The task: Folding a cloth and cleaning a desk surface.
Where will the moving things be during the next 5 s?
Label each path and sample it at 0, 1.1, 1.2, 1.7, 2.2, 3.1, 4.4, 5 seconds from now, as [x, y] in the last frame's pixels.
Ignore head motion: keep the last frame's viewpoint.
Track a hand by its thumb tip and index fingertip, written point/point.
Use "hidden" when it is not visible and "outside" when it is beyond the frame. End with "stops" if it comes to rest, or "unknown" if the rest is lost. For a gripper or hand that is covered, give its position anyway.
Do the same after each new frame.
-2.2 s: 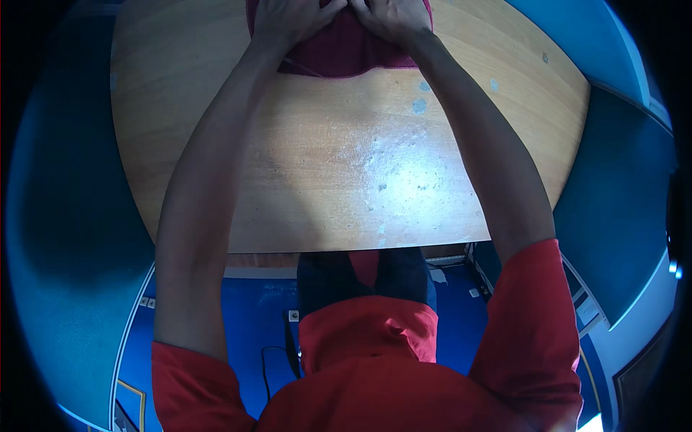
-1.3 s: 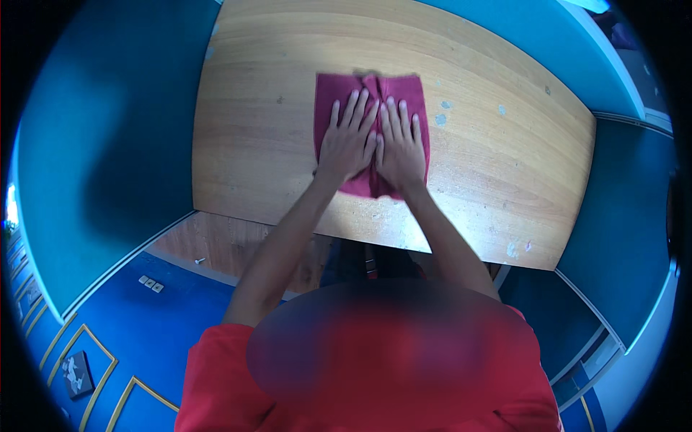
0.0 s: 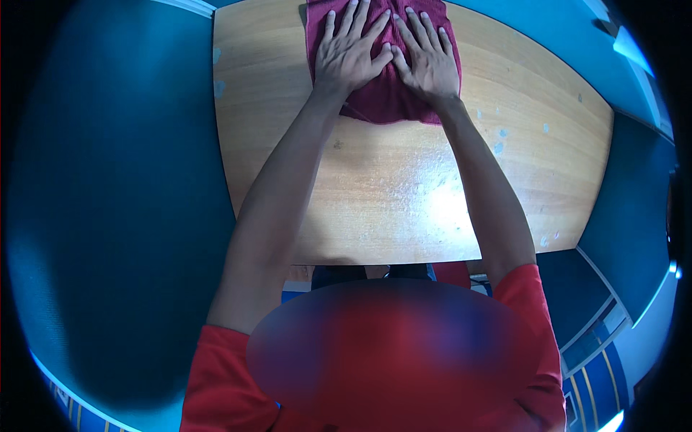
maroon cleaning cloth: [384, 56] [358, 222] [361, 219] [347, 181] [322, 62] [311, 216] [292, 68] [288, 115]
left hand: [391, 44]/[385, 6] [362, 233]/[366, 209] [362, 235]/[366, 212] [347, 178]/[348, 146] [322, 42]/[318, 9] [309, 214]/[303, 188] [294, 52]/[293, 16] [286, 101]/[277, 66]
right hand: [391, 47]/[395, 13] [364, 235]/[373, 214] [364, 235]/[372, 215] [352, 178]/[358, 148] [329, 42]/[334, 11] [315, 214]/[317, 188] [295, 65]/[297, 32] [289, 111]/[285, 79]

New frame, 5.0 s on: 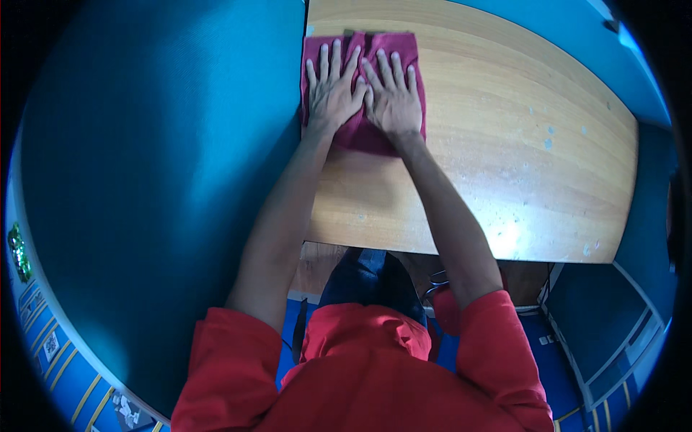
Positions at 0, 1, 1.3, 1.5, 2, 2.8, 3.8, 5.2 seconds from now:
maroon cleaning cloth: [363, 93] [372, 193] [395, 106] [408, 62] [420, 74] [437, 223] [494, 97] [537, 129]
left hand: [362, 82]/[358, 48] [372, 182]/[370, 152] [398, 96]/[393, 62] [411, 45]/[403, 12] [423, 60]/[417, 29] [439, 232]/[447, 204] [501, 66]/[496, 38] [542, 113]/[543, 84]
right hand: [366, 88]/[364, 59] [379, 191]/[385, 161] [406, 101]/[410, 70] [418, 48]/[418, 21] [427, 69]/[427, 42] [440, 242]/[450, 219] [509, 66]/[512, 43] [546, 117]/[547, 92]

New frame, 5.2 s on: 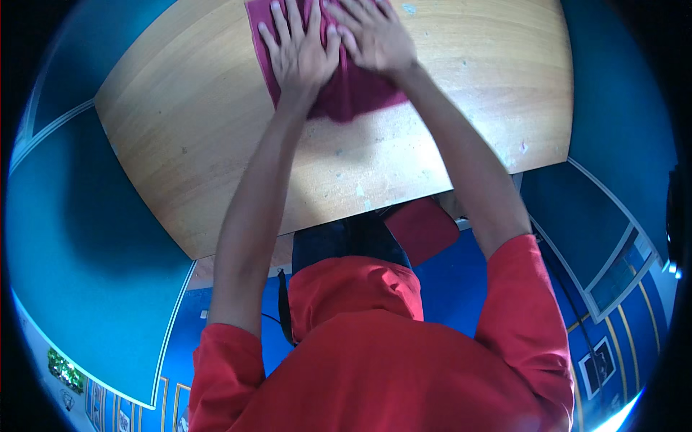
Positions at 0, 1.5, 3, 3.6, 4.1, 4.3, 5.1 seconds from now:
maroon cleaning cloth: [333, 52] [375, 171] [256, 241] [239, 270] [225, 282] [215, 289] [206, 296]
left hand: [334, 28]/outside [376, 216]/[379, 195] [227, 283]/[229, 269] [214, 305]/[224, 300] [208, 317]/[211, 316] [208, 319]/[209, 318] [220, 344]/[217, 334]
right hand: [339, 30]/outside [385, 213]/[385, 193] [231, 273]/[235, 264] [227, 295]/[231, 287] [220, 287]/[227, 282] [235, 300]/[243, 299] [234, 331]/[223, 328]

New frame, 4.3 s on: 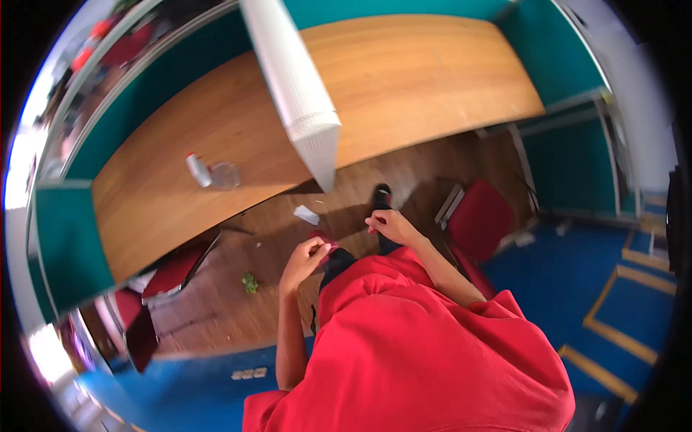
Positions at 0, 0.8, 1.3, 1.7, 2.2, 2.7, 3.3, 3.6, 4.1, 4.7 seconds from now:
maroon cleaning cloth: [323, 244] [324, 234] [330, 262] [238, 241] [197, 213] stops
red padded chair with metal frame: [477, 227] [477, 227] [477, 227] [477, 227] [477, 227] [477, 227] [477, 227] [477, 227] [468, 238] [486, 216]
left hand: [331, 244]/[326, 254] [356, 263]/[346, 258] [305, 267]/[299, 263] [195, 247]/[195, 248] [174, 211]/[174, 207] [261, 232]/[259, 241] [401, 259]/[392, 256] [433, 270]/[434, 268] [462, 229]/[482, 229] [471, 197]/[490, 198]
right hand: [371, 220]/[375, 228] [364, 266]/[358, 246] [340, 263]/[332, 253] [260, 231]/[255, 227] [215, 205]/[205, 198] [360, 257]/[358, 261] [464, 301]/[462, 301] [473, 309]/[488, 300] [476, 305]/[478, 302] [502, 257]/[506, 258]

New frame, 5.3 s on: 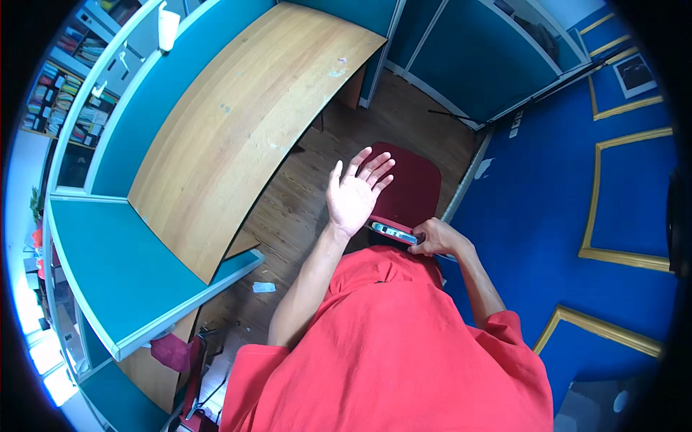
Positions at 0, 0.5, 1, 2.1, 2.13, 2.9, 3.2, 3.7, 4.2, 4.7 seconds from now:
red padded chair with metal frame: [404, 197] [434, 178] [434, 178] [434, 178] [434, 178] [404, 190] [405, 186] [385, 182] [340, 199] [290, 193]
left hand: [340, 161]/[371, 149] [389, 138]/[416, 131] [426, 139]/[432, 130] [451, 211]/[443, 209] [449, 216]/[440, 217] [379, 228]/[369, 228] [383, 225]/[374, 227] [377, 231]/[369, 233] [363, 245]/[358, 247] [326, 228]/[328, 234]
right hand: [412, 246]/[420, 244] [396, 187]/[392, 160] [420, 157]/[422, 126] [429, 192]/[426, 191] [423, 202]/[419, 205] [400, 247]/[403, 254] [410, 243]/[413, 252] [410, 225]/[411, 220] [385, 215]/[385, 208] [341, 201]/[346, 199]

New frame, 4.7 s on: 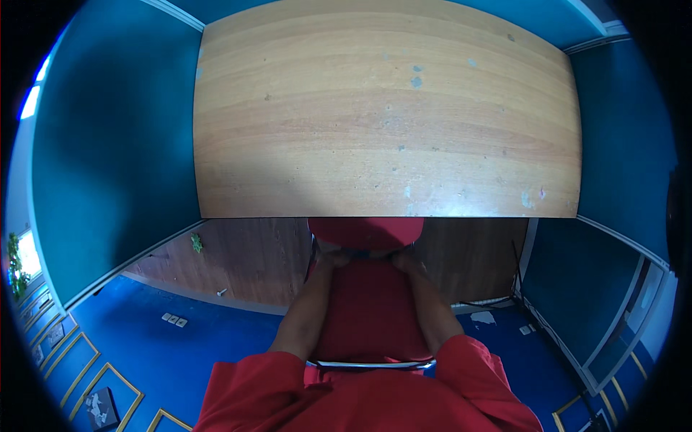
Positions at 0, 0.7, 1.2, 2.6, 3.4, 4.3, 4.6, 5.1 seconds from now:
red padded chair with metal frame: [367, 243] [362, 245] [358, 249] [381, 337] [378, 306] [376, 296] [376, 296] [371, 301]
left hand: [352, 254]/[348, 252] [354, 224]/[349, 219] [348, 244]/[343, 247] [359, 288]/[353, 268] [362, 261]/[357, 241] [363, 236]/[355, 231] stops
right hand: [388, 255]/[393, 252] [391, 236]/[392, 237] [386, 251]/[390, 254] [371, 329]/[371, 295] [391, 279]/[377, 254] [399, 255]/[382, 231] [398, 256]/[381, 230] [390, 259]/[383, 230]

